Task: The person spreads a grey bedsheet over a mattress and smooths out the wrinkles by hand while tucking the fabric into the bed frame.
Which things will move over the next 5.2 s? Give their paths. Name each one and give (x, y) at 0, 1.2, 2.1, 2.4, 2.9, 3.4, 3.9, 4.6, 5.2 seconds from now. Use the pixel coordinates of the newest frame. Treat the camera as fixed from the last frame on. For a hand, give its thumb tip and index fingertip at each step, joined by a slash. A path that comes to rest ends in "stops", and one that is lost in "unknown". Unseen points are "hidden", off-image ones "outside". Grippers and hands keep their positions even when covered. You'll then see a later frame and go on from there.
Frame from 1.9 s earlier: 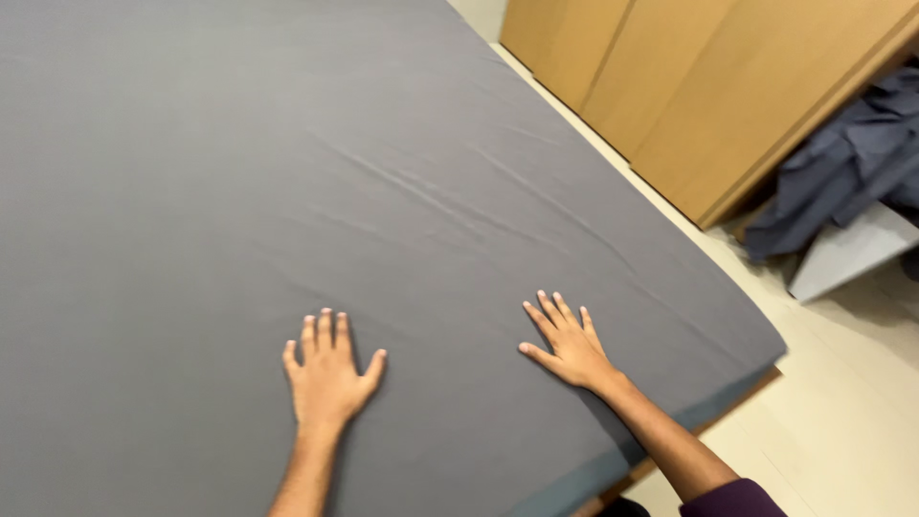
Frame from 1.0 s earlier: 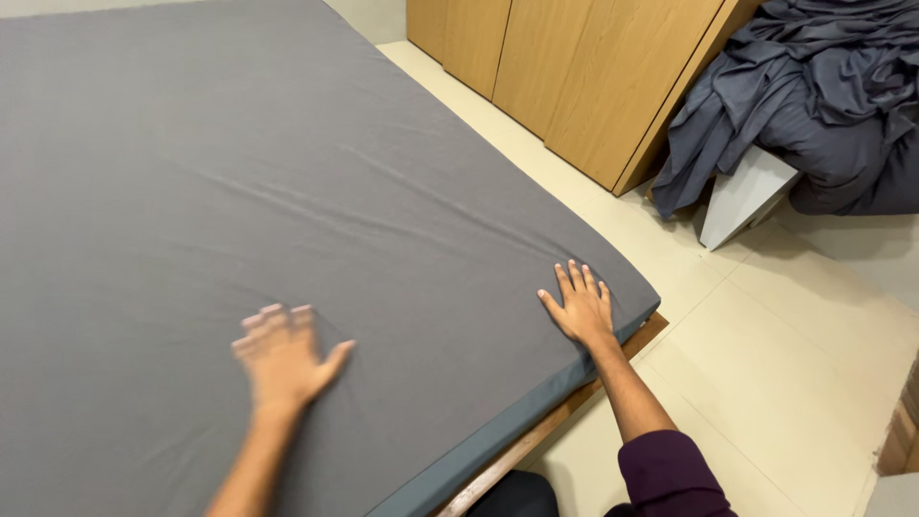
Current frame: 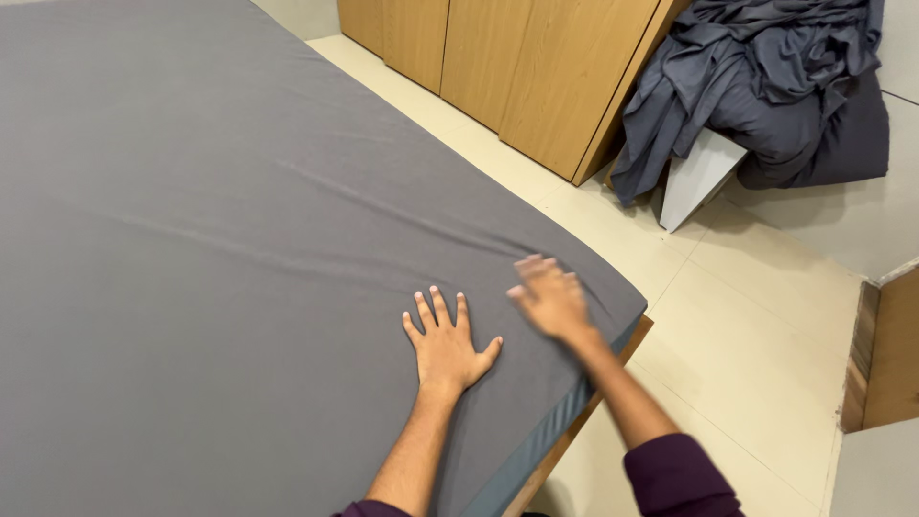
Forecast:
grey bedsheet: (251, 258) (236, 264) (236, 301) (226, 316) (220, 332) (238, 335) (225, 336) (198, 387) (107, 461)
left hand: (497, 341)/(456, 295) (494, 337)/(455, 291) (475, 338)/(438, 293) (457, 324)/(432, 302) (496, 503)/(493, 467) (504, 497)/(498, 469) (495, 496)/(496, 460) (490, 500)/(496, 469) outside
right hand: (512, 293)/(523, 261) (567, 233)/(573, 236) (565, 309)/(575, 278) (562, 304)/(573, 274) (570, 321)/(574, 290) (567, 407)/(565, 380) (559, 411)/(560, 392) (523, 471)/(533, 409) outside

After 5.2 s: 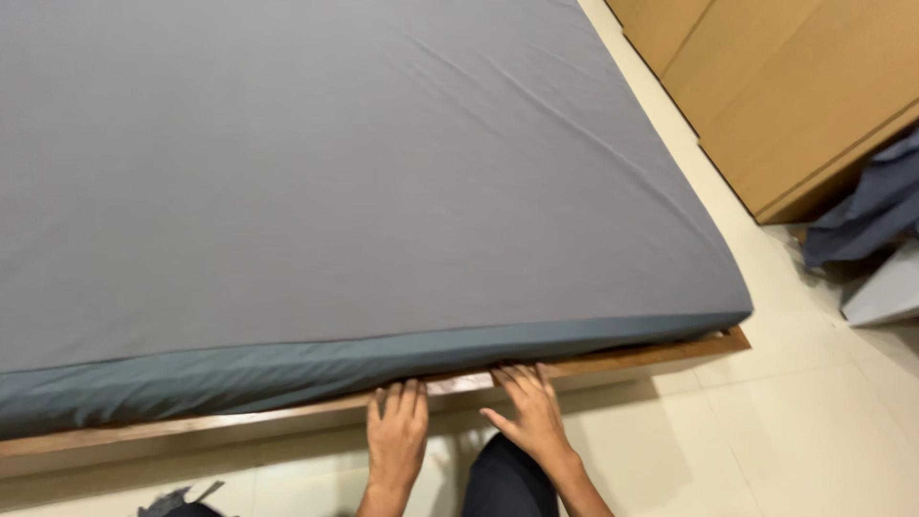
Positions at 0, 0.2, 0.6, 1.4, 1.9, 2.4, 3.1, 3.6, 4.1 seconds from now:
grey bedsheet: (337, 187) (318, 184) (269, 181) (224, 183) (211, 177) (198, 180) (183, 182) (190, 176) (191, 167)
left hand: (419, 414)/(420, 383) (410, 421)/(418, 379) (353, 428)/(361, 393) (308, 430)/(308, 393) (280, 471)/(276, 398) (271, 455)/(271, 410) (206, 433)/(202, 398) (206, 445)/(204, 400) (250, 439)/(245, 403)
right hand: (485, 410)/(496, 368) (480, 407)/(497, 372) (430, 402)/(436, 373) (340, 419)/(367, 377) (289, 437)/(300, 384) (283, 434)/(300, 389) (241, 451)/(264, 398) (213, 453)/(232, 396) (314, 426)/(335, 382)

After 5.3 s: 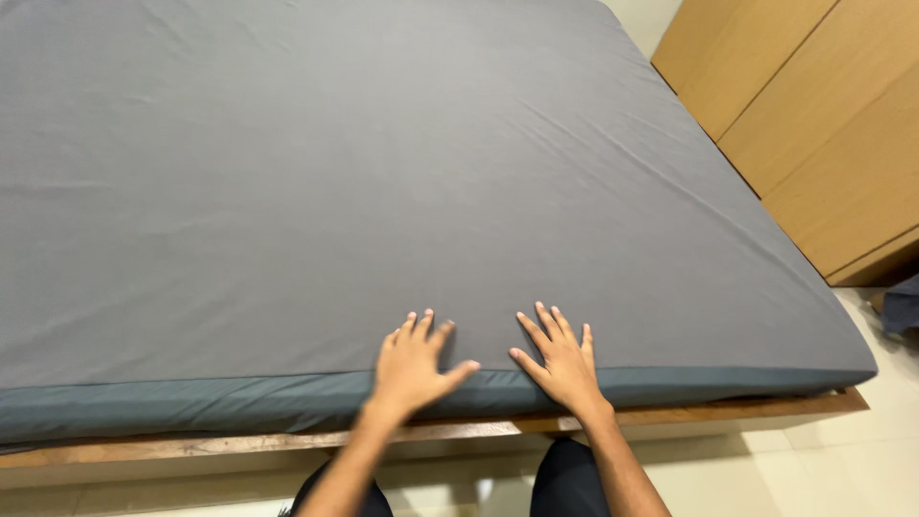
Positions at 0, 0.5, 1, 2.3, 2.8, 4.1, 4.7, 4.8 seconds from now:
grey bedsheet: (381, 215) (388, 199) (421, 190) (511, 200) (506, 208) (525, 216) (483, 225) (477, 231)
left hand: (475, 365)/(442, 316) (330, 307)/(283, 271) (510, 344)/(491, 290) (598, 301)/(572, 253) (593, 300)/(569, 254) stops
right hand: (511, 356)/(520, 316) (515, 354)/(525, 313) (513, 353)/(515, 316) (604, 323)/(612, 285) (744, 298)/(764, 282) (705, 306)/(704, 275) (772, 272)/(806, 264) (777, 267)/(803, 280)

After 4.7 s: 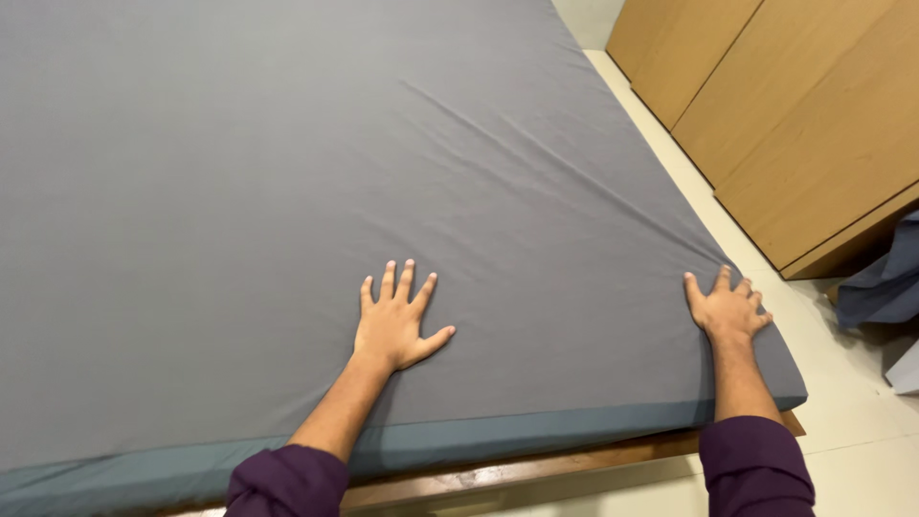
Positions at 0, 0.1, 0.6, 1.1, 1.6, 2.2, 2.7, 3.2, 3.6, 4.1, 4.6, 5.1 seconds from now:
grey bedsheet: (345, 237) (338, 244) (310, 255) (235, 255) (198, 257) (182, 258) (177, 260) (172, 267) (195, 260) (196, 266) (205, 257) (231, 262)
left hand: (449, 330)/(429, 274) (449, 328)/(428, 272) (444, 330)/(423, 275) (304, 490)/(313, 445) outside/(218, 509) outside outside outside outside/(132, 510) outside outside/(295, 495) outside/(359, 506)
right hand: (689, 278)/(728, 267) (695, 272)/(726, 286) (525, 405)/(533, 358) (542, 396)/(549, 358) outside/(313, 490) outside/(312, 483) outside/(200, 506) outside outside outside/(324, 504) outside/(351, 481) outside/(437, 480)

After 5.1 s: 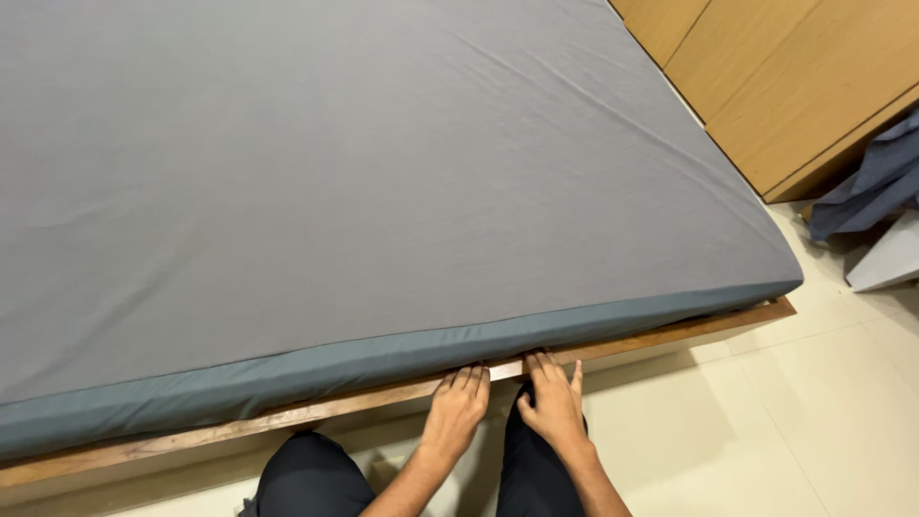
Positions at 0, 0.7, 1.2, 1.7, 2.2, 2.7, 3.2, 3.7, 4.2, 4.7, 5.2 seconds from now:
grey bedsheet: (352, 187) (396, 177) (451, 164) (466, 164) (471, 155) (481, 158) (488, 157) (488, 154) (481, 152) (463, 146) (429, 159)
left hand: (472, 402)/(484, 369) (534, 392)/(539, 381) (601, 358)/(617, 347) (604, 360)/(633, 352) (601, 356)/(632, 347) (608, 357)/(633, 350) (608, 356)/(633, 349) (601, 354)/(625, 347) (605, 355)/(628, 347) (611, 356)/(634, 347) (494, 245)/(472, 205)
right hand: (526, 394)/(533, 353) (602, 362)/(613, 329) (629, 363)/(630, 326) (672, 344)/(658, 321) (711, 336)/(708, 310) (719, 343)/(717, 310) (747, 334)/(741, 305) (760, 315)/(757, 301) (737, 311)/(740, 311) (635, 262)/(638, 227) (628, 260)/(634, 226)

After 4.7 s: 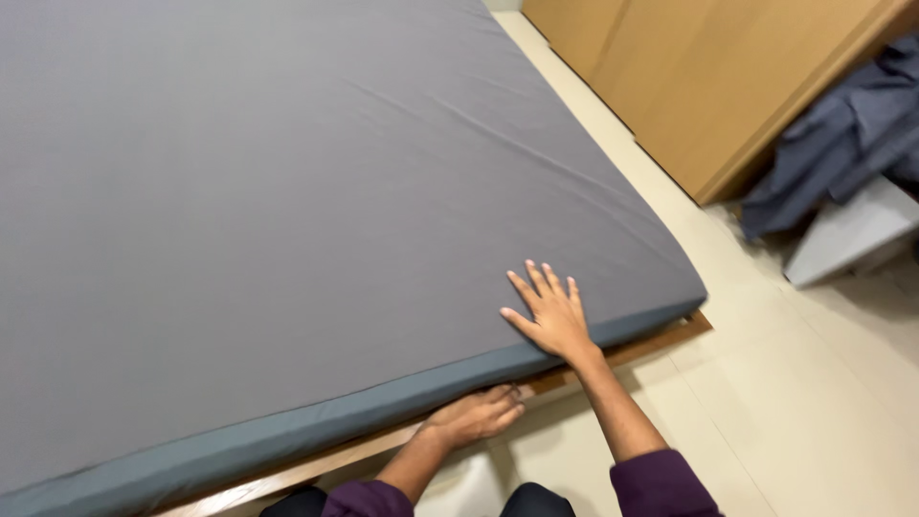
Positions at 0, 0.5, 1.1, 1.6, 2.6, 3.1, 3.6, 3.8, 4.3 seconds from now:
grey bedsheet: (294, 208) (246, 230) (186, 246) (157, 255) (88, 240) (155, 233) (209, 220) (224, 215) (261, 210)
left hand: (496, 417)/(519, 403) (329, 319)/(307, 273) (297, 326)/(276, 281) (122, 334)/(99, 302) (169, 336)/(142, 286) (172, 342)/(144, 291) (319, 290)/(288, 247) (418, 287)/(400, 241) (418, 283)/(399, 240)
right hand: (500, 314)/(505, 272) (498, 310)/(504, 271) (375, 344)/(382, 296) (394, 322)/(405, 277) (191, 377)/(199, 317) (420, 273)/(442, 237) (446, 270)/(470, 236) (449, 271)/(470, 237) (530, 247)/(560, 225)

